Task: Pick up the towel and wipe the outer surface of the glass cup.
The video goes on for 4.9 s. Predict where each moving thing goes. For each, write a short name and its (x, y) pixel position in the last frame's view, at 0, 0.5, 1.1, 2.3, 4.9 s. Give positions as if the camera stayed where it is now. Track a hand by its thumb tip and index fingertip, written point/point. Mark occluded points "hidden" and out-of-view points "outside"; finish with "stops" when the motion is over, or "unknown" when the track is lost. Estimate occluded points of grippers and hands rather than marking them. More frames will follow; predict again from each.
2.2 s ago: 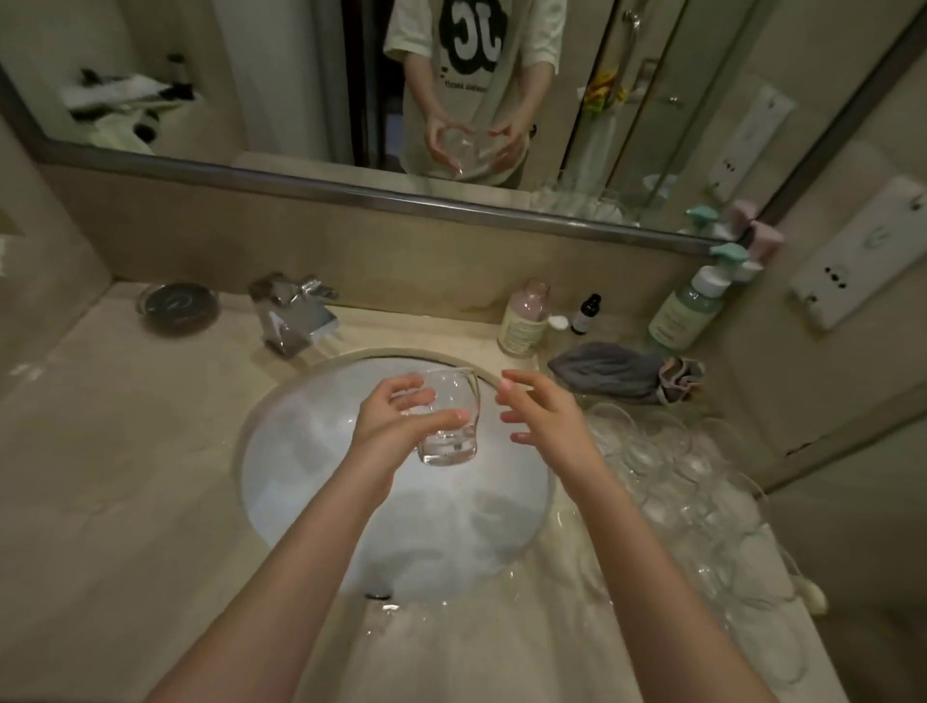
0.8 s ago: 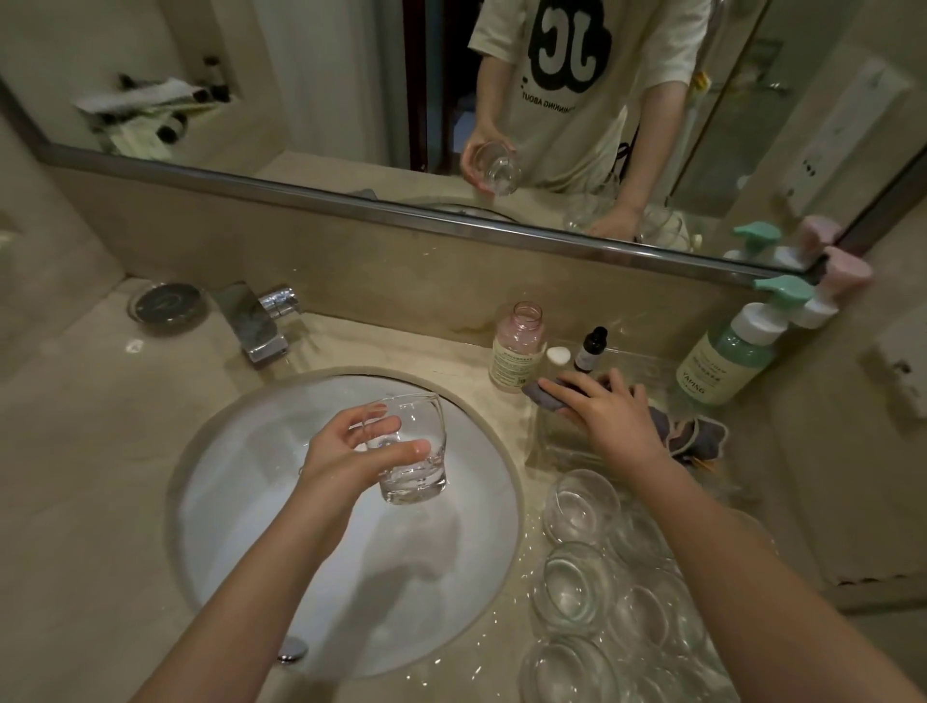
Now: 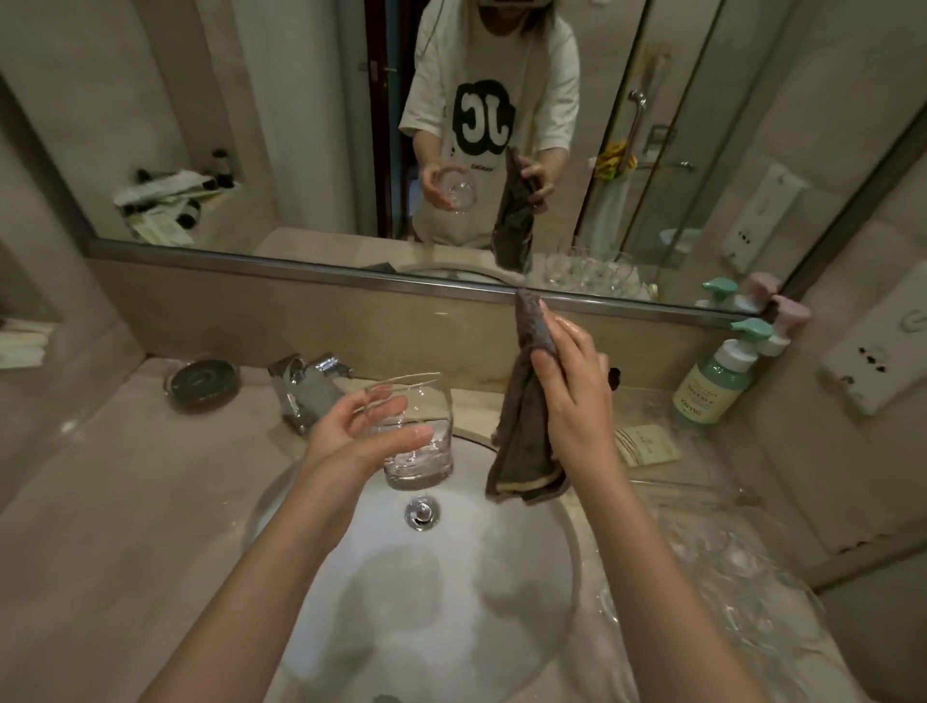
clear squarish glass cup: (416, 431) (278, 464) (299, 558) outside outside
gray towel with tan trim: (527, 413) (240, 585) outside outside outside
left hand: (427, 444)/(403, 390) (286, 452)/(271, 342) (301, 567)/(331, 405) outside/(330, 480) outside/(170, 562)
right hand: (541, 347)/(540, 303) (366, 440)/(401, 373) (438, 496)/(437, 403) (491, 652)/(468, 480) (416, 563)/(410, 491)

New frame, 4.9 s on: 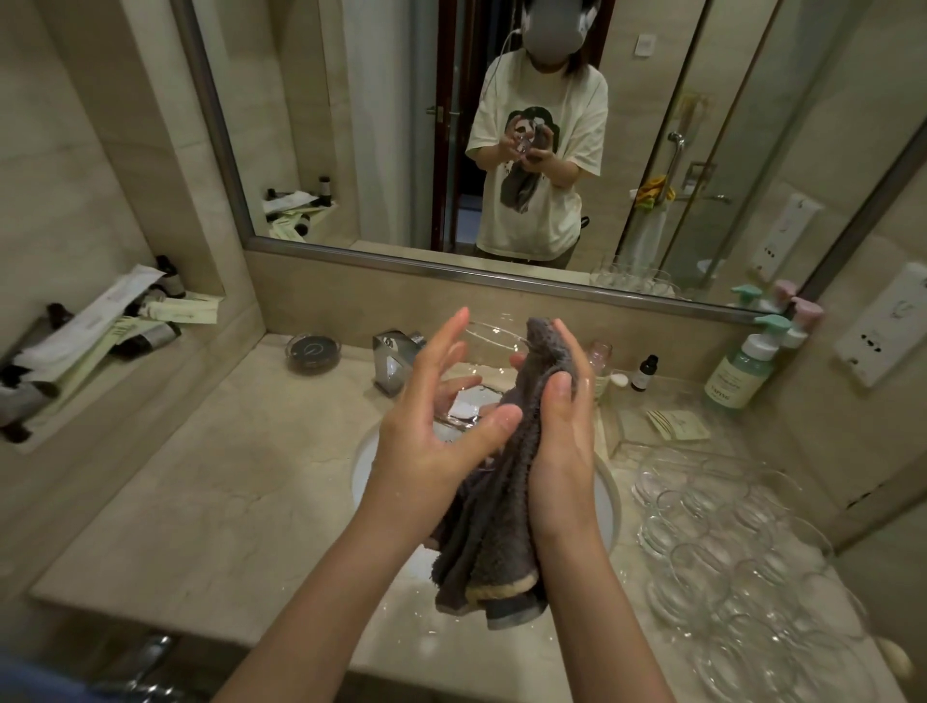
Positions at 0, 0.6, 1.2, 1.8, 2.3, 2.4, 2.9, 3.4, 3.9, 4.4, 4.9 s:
clear squarish glass cup: (482, 388) (454, 408) (467, 405) (493, 434) (491, 442) (493, 445) (469, 493) (359, 396) (292, 365) (287, 419) (259, 420)
gray towel with tan trim: (503, 493) (525, 466) (554, 452) (584, 448) (586, 493) (586, 488) (531, 566) (397, 487) (323, 466) (293, 512) (257, 509)
left hand: (524, 422)/(478, 311) (488, 472)/(465, 329) (473, 462)/(481, 308) (500, 485)/(524, 354) (509, 497)/(527, 376) (503, 493)/(529, 377) (466, 489)/(519, 424) (324, 433)/(371, 361) (269, 408)/(312, 335) (279, 448)/(349, 387) (248, 447)/(303, 395)
right hand: (551, 363)/(546, 332) (551, 349)/(571, 333) (558, 334)/(516, 357) (555, 311)/(551, 369) (553, 463)/(504, 420) (561, 510)/(500, 420) (480, 529)/(469, 517) (359, 465)/(356, 425) (288, 434)/(304, 403) (287, 444)/(292, 435) (267, 447)/(264, 437)

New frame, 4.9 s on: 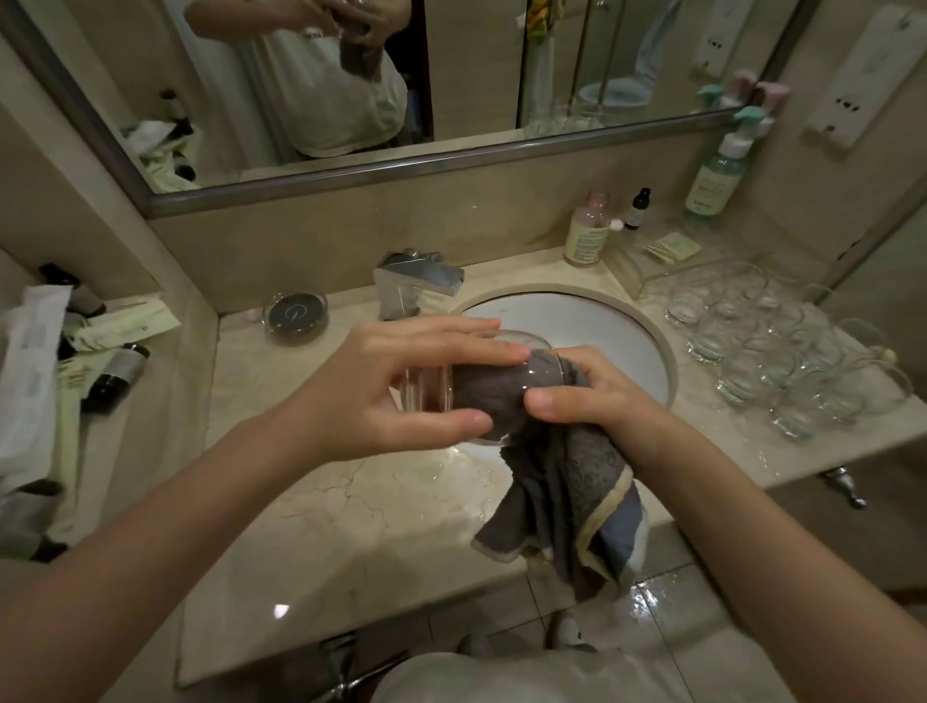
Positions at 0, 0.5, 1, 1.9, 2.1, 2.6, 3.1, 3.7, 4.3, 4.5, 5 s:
clear squarish glass cup: (482, 386) (464, 393) (467, 372) (397, 368) (351, 390) (296, 376) (279, 382) stops
gray towel with tan trim: (561, 471) (538, 475) (536, 448) (476, 411) (457, 420) (399, 398) (390, 404) (395, 408) (496, 409) (590, 415) (835, 420)
left hand: (489, 418)/(521, 336) (476, 416)/(501, 330) (479, 402)/(497, 324) (392, 370)/(429, 295) (374, 404)/(414, 364) (316, 390)/(310, 346) (308, 385)/(263, 353) (305, 384)/(256, 359) (357, 373)/(336, 350) (463, 389)/(442, 360) (699, 387)/(685, 357)
right hand: (525, 407)/(492, 401) (505, 413)/(480, 411) (505, 401)/(479, 392) (417, 403)/(418, 389) (373, 423)/(381, 403) (376, 355)/(374, 349) (376, 359)/(372, 360) (378, 364)/(376, 364) (486, 353)/(487, 357) (582, 360)/(581, 362) (834, 362)/(835, 364)

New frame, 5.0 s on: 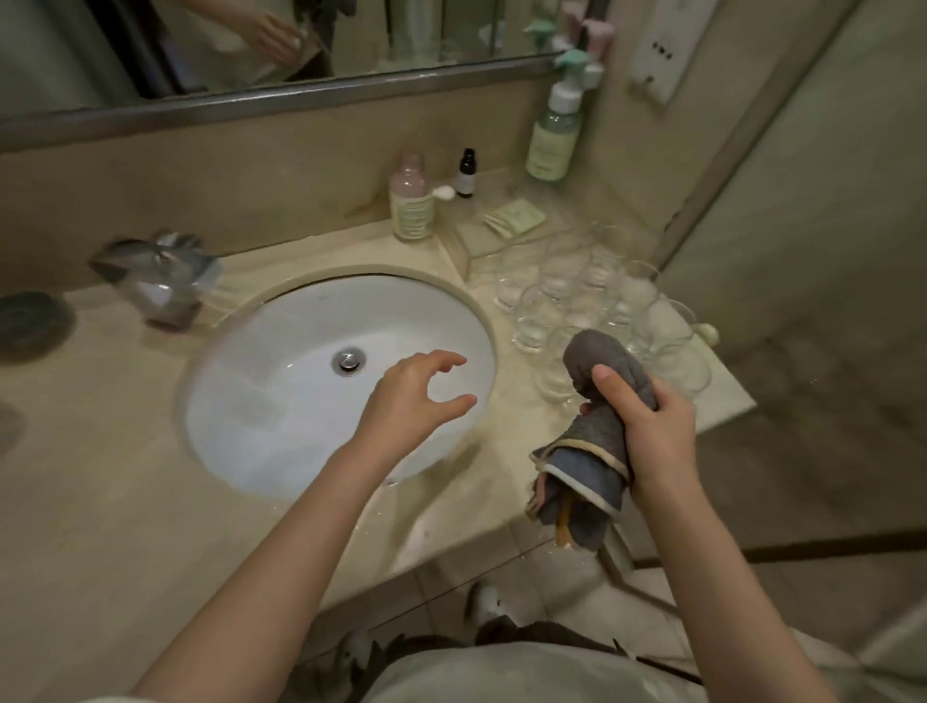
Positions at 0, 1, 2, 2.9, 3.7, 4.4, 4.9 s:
gray towel with tan trim: (589, 438) (674, 446) (598, 324) (643, 284) (654, 316) (596, 349) (340, 369)
clear rounded glass cup: (558, 368) (558, 367) (567, 252) (603, 170) (579, 236) (524, 247) (223, 265)
left hand: (472, 398)/(464, 361) (564, 371)/(561, 367) (577, 134)/(578, 145) (698, 131)/outside (693, 246)/(585, 101) (624, 233)/(522, 96) (225, 214)/(47, 28)
right hand: (592, 369)/(594, 371) (661, 388)/(662, 382) (622, 222)/(618, 192) (680, 161)/(657, 93) (657, 208)/(655, 123) (612, 243)/(615, 155) (314, 237)/(314, 135)

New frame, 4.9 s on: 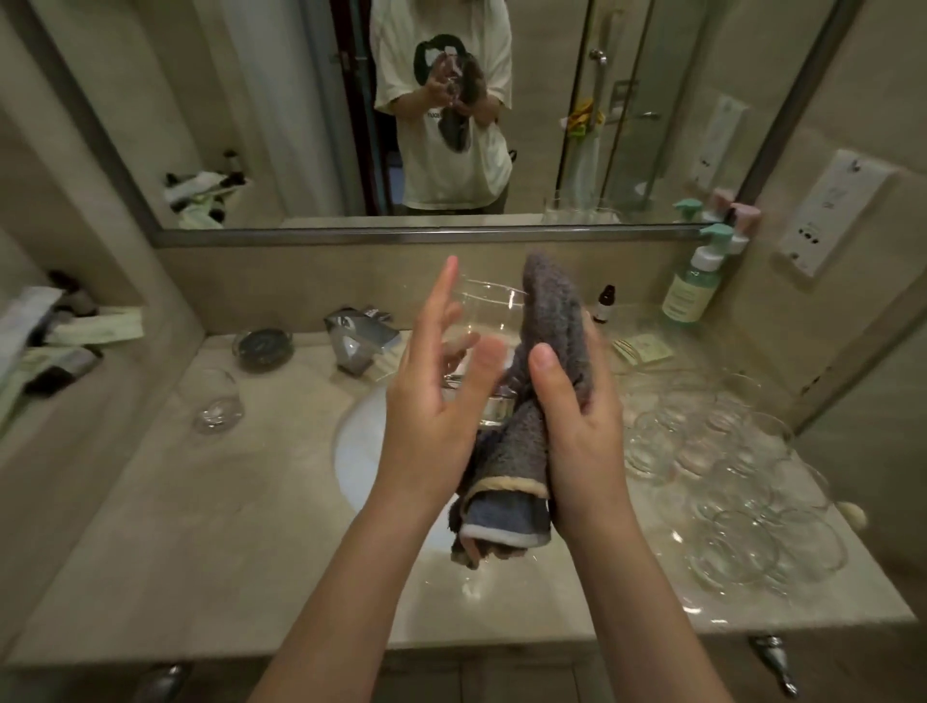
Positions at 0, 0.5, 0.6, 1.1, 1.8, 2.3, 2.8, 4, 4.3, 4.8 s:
gray towel with tan trim: (521, 428) (346, 412) (319, 405) (237, 391) (175, 410) (192, 472) (225, 491) (247, 533) (230, 509) (224, 498)
clear rounded glass cup: (484, 352) (268, 330) (232, 317) (136, 307) (26, 364) (56, 400) (91, 416) (108, 437) (99, 423) (132, 417)
left hand: (513, 333)/(466, 249) (306, 315)/(281, 237) (308, 337)/(252, 234) (189, 332)/(148, 239) (74, 411)/(121, 313) (101, 433)/(163, 344) (127, 431)/(194, 366) (162, 485)/(198, 408) (132, 444)/(171, 387) (160, 444)/(207, 374)
right hand: (532, 347)/(545, 293) (350, 324)/(368, 283) (316, 321)/(340, 282) (232, 308)/(268, 278) (125, 376)/(149, 356) (137, 442)/(162, 449) (158, 479)/(191, 461) (214, 484)/(241, 480) (187, 489)/(199, 475) (191, 472)/(205, 469)

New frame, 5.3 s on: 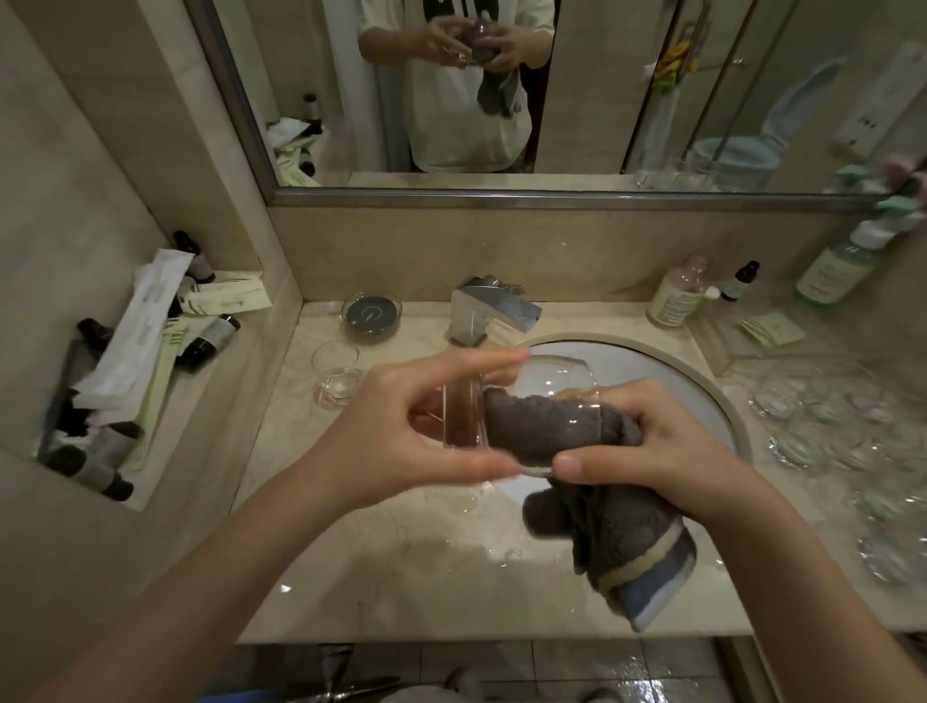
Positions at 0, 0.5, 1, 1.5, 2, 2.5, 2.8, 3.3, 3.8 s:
gray towel with tan trim: (601, 500) (601, 497) (593, 525) (498, 427) (471, 444) (483, 453) (481, 453) (589, 475) (841, 522)
clear rounded glass cup: (521, 413) (520, 409) (450, 471) (389, 393) (389, 365) stops
left hand: (513, 466)/(530, 349) (509, 447)/(534, 347) (498, 491)/(521, 423) (402, 410)/(405, 353) (401, 381)/(388, 335) (407, 381)/(385, 341) (407, 378)/(382, 340) (460, 403)/(453, 369) (692, 435)/(684, 399)
right hand: (553, 464)/(544, 461) (544, 468)/(534, 458) (486, 506)/(476, 474) (468, 369)/(471, 375) (465, 385)/(463, 379) (481, 392)/(479, 396) (484, 389)/(481, 396) (587, 408)/(586, 414) (845, 448)/(840, 450)

